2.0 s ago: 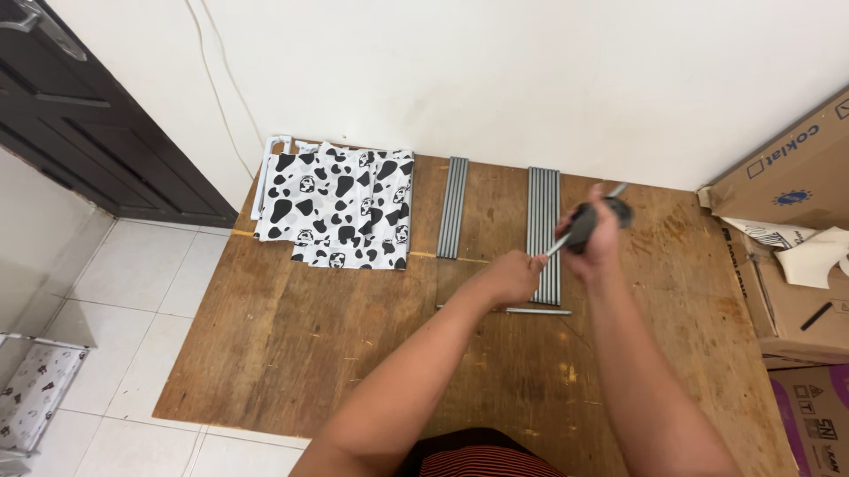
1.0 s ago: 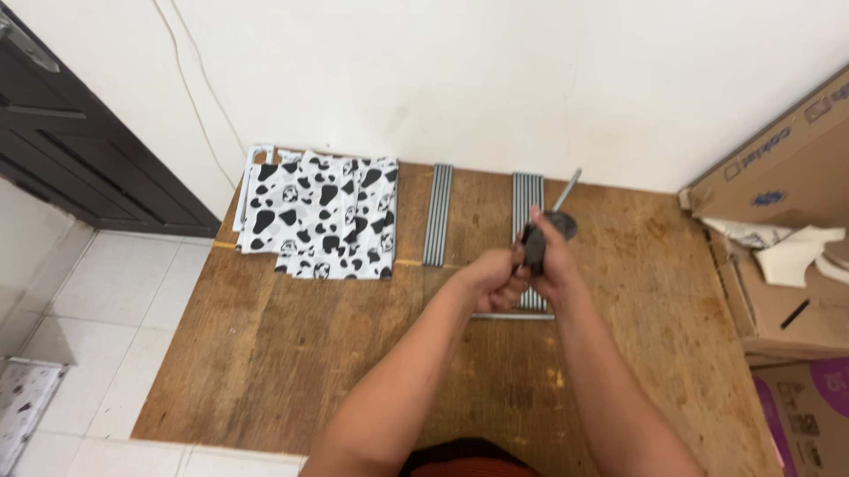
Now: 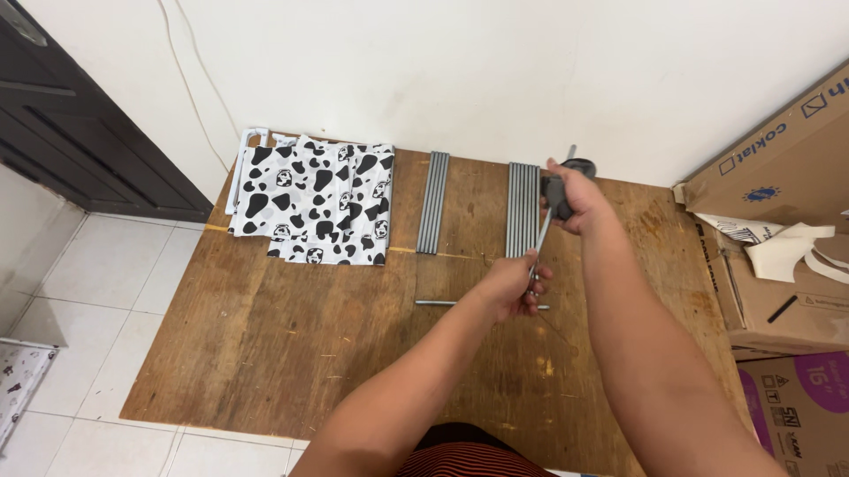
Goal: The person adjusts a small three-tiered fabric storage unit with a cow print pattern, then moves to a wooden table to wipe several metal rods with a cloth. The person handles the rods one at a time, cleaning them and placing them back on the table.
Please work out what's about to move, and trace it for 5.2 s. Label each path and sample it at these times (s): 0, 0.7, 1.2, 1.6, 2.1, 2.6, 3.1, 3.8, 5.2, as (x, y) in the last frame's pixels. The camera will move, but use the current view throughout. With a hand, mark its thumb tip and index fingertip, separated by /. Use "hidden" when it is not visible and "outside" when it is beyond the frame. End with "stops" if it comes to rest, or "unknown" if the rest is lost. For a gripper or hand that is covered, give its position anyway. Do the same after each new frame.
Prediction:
dark gray wiping cloth: (560, 189) (527, 242) (500, 268) (485, 289) (500, 263) (530, 250) (588, 225) (568, 227) (540, 233)
gray metal rod: (547, 225) (514, 252) (489, 254) (465, 239) (481, 205) (550, 209) (540, 267) (537, 267) (528, 248)
left hand: (535, 250)/(542, 277) (504, 245)/(514, 271) (487, 229)/(490, 240) (471, 223)/(475, 236) (487, 211)/(497, 216) (511, 238)/(511, 236) (527, 270)/(528, 290) (528, 267)/(523, 295) (509, 263)/(502, 296)
right hand: (549, 160)/(545, 180) (519, 206)/(514, 238) (487, 230)/(481, 263) (470, 256)/(469, 285) (493, 234)/(485, 257) (558, 217)/(530, 233) (614, 190)/(588, 210) (584, 188)/(562, 215) (549, 201)/(541, 219)

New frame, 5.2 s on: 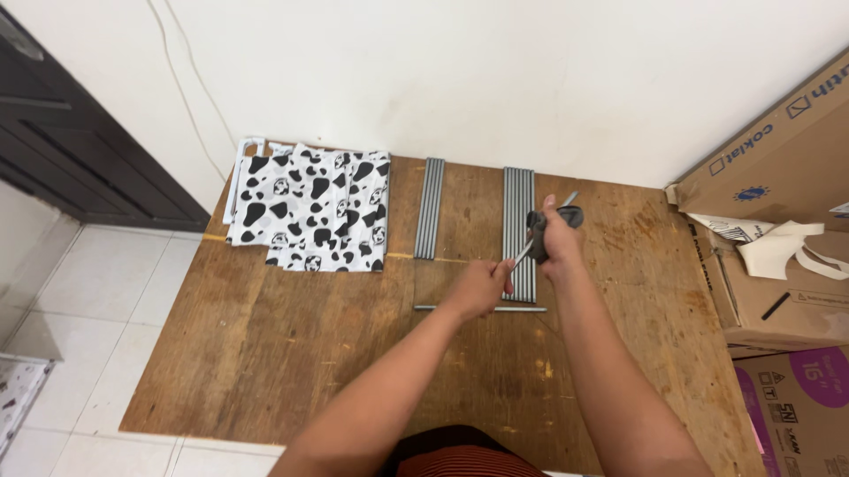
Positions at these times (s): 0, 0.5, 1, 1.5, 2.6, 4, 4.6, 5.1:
dark gray wiping cloth: (543, 231) (523, 258) (495, 269) (488, 286) (542, 249) (579, 247) (544, 252) (522, 264)
gray metal rod: (531, 245) (517, 255) (490, 272) (481, 253) (534, 255) (526, 265) (550, 247) (537, 252)
left hand: (512, 259)/(504, 293) (506, 259)/(505, 288) (478, 221)/(492, 232) (471, 248)/(485, 264) (525, 264)/(521, 265) (492, 276)/(467, 304) (519, 259)/(500, 291) (504, 269)/(487, 304)
right hand: (552, 198)/(544, 217) (515, 223)/(506, 243) (477, 236)/(472, 255) (471, 257)/(464, 279) (564, 219)/(541, 232) (608, 222)/(581, 233) (568, 225)/(545, 238) (536, 234)/(520, 248)

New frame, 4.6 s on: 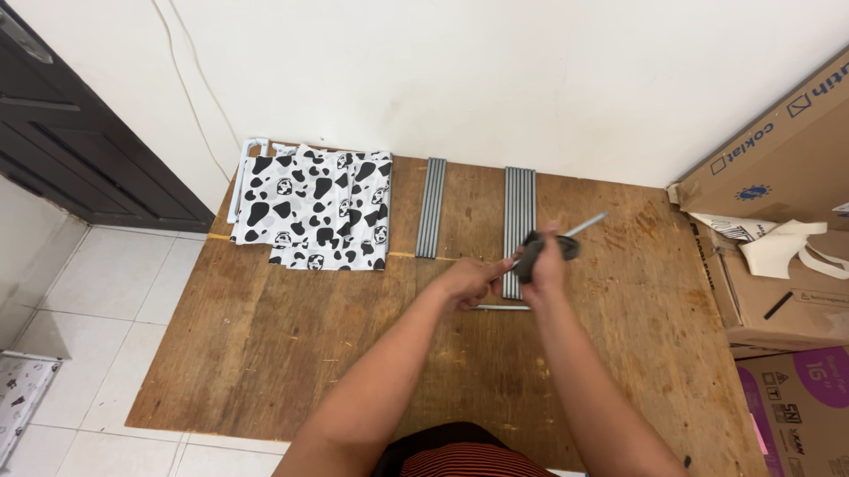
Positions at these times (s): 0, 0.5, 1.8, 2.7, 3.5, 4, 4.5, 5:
dark gray wiping cloth: (536, 253) (514, 265) (504, 353) stops
gray metal rod: (541, 248) (527, 251) (494, 283) (481, 284) (480, 283) (472, 301) (471, 386) (471, 386)
gray metal rod: (486, 307) (486, 307) (494, 287) (481, 289) (480, 287) (473, 304) (470, 393) (470, 393)
left hand: (510, 260)/(492, 292) (495, 270)/(479, 305) (450, 299)/(452, 294) (425, 315)/(423, 290) (424, 305)/(421, 290) (417, 306)/(409, 291) (406, 307)/(402, 299) (410, 305)/(409, 293)
right hand: (558, 226)/(536, 239) (528, 235)/(512, 249) (538, 310)/(549, 281) (542, 305)/(546, 292) (539, 304)/(545, 293) (539, 289)/(553, 287) (525, 276)/(536, 273) (514, 276)/(532, 271)

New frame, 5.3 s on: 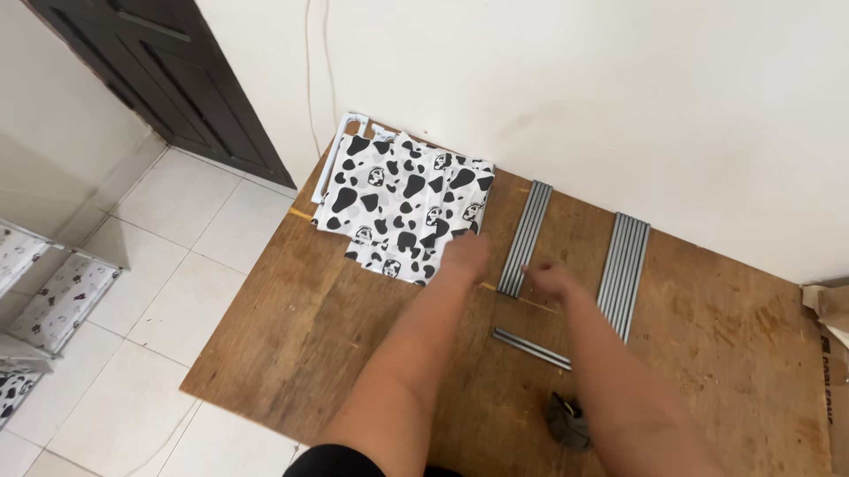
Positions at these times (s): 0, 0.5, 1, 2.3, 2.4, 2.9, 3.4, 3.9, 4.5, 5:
dark gray wiping cloth: (568, 424) (568, 424) (568, 424) (563, 345) (565, 330) (586, 276) (616, 279) (618, 270) (648, 278) (607, 283)
gray metal rod: (533, 241) (537, 223) (550, 226) (593, 263) (595, 265) (674, 264) (710, 316) (758, 307) (692, 319) (727, 309)
left hand: (482, 262)/(481, 248) (490, 269)/(492, 263) (504, 263)/(492, 263) (519, 280)/(504, 286) (521, 279)/(509, 290) (542, 266)/(541, 282) (533, 266)/(518, 287) (560, 256)/(547, 275) (553, 280)/(532, 303) (568, 268)/(549, 293)
right hand: (524, 266)/(541, 271) (514, 270)/(530, 275) (527, 265)/(524, 273) (561, 309)/(557, 307) (577, 297)/(559, 298) (573, 243)/(566, 251) (634, 242)/(608, 252) (631, 236)/(594, 243) (679, 254)/(643, 259) (609, 242)/(582, 261)

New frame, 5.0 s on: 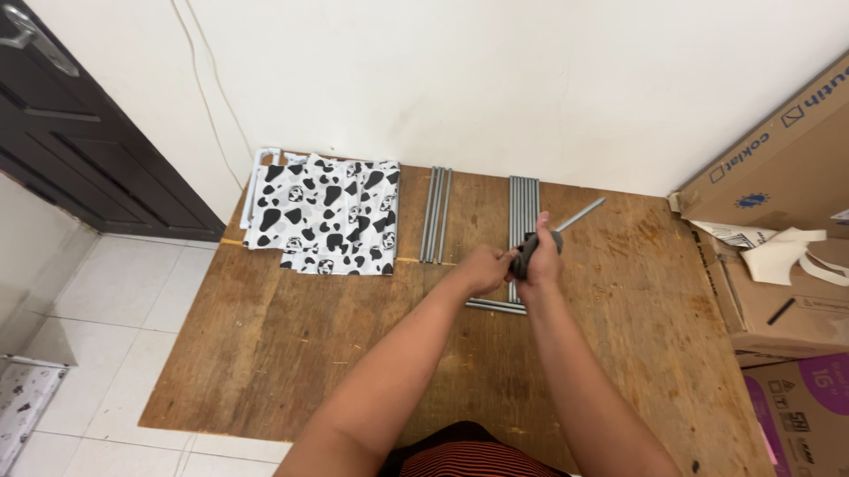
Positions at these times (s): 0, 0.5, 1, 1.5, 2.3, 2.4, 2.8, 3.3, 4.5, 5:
dark gray wiping cloth: (529, 252) (569, 249) (542, 261) (549, 252) (563, 246) (564, 248) (545, 250) (544, 265) (561, 258) (563, 259)
gray metal rod: (544, 237) (535, 270) (548, 256) (538, 260) (535, 257) (523, 253) (543, 248) (534, 264) (528, 269) (541, 256)
left hand: (517, 251)/(507, 279) (514, 273)/(502, 304) (528, 262)/(515, 294) (520, 264)/(507, 292) (508, 270)/(497, 287) (502, 267)/(488, 271) (513, 257)/(498, 262) (502, 273)/(484, 300) (507, 277)/(488, 293) (517, 268)/(500, 287)
right hand: (545, 217)/(529, 241) (596, 214)/(577, 237) (557, 224)/(550, 245) (594, 229)/(559, 241) (586, 220)/(568, 235) (595, 219)/(576, 231) (574, 223)/(554, 234) (562, 233)/(549, 246) (586, 228)/(571, 243) (593, 227)/(570, 237)

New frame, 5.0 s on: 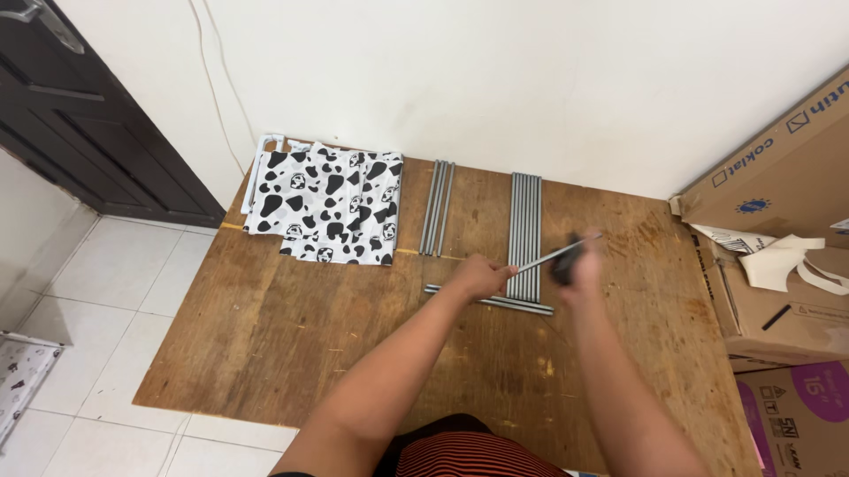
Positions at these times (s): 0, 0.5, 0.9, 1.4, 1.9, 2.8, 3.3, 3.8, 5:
dark gray wiping cloth: (565, 262) (615, 254) (576, 253) (581, 257) (537, 275) (563, 272) (534, 279) (577, 272) (550, 280)
gray metal rod: (544, 258) (549, 258) (552, 272) (542, 279) (551, 265) (537, 281) (549, 267) (538, 278) (569, 270)
left hand: (519, 269)/(502, 288) (518, 274)/(524, 293) (530, 287)/(536, 311) (508, 288)/(508, 312) (527, 277)/(527, 302) (513, 283)/(507, 307) (525, 275)/(520, 300) (519, 294)/(502, 290) (529, 282)/(520, 312)
right hand: (597, 231)/(573, 241) (644, 263)/(623, 240) (619, 235)/(581, 242) (624, 229)/(588, 245) (553, 239)/(538, 263) (588, 239)/(574, 255) (549, 245)/(536, 263) (606, 243)/(587, 256) (571, 248)/(560, 263)

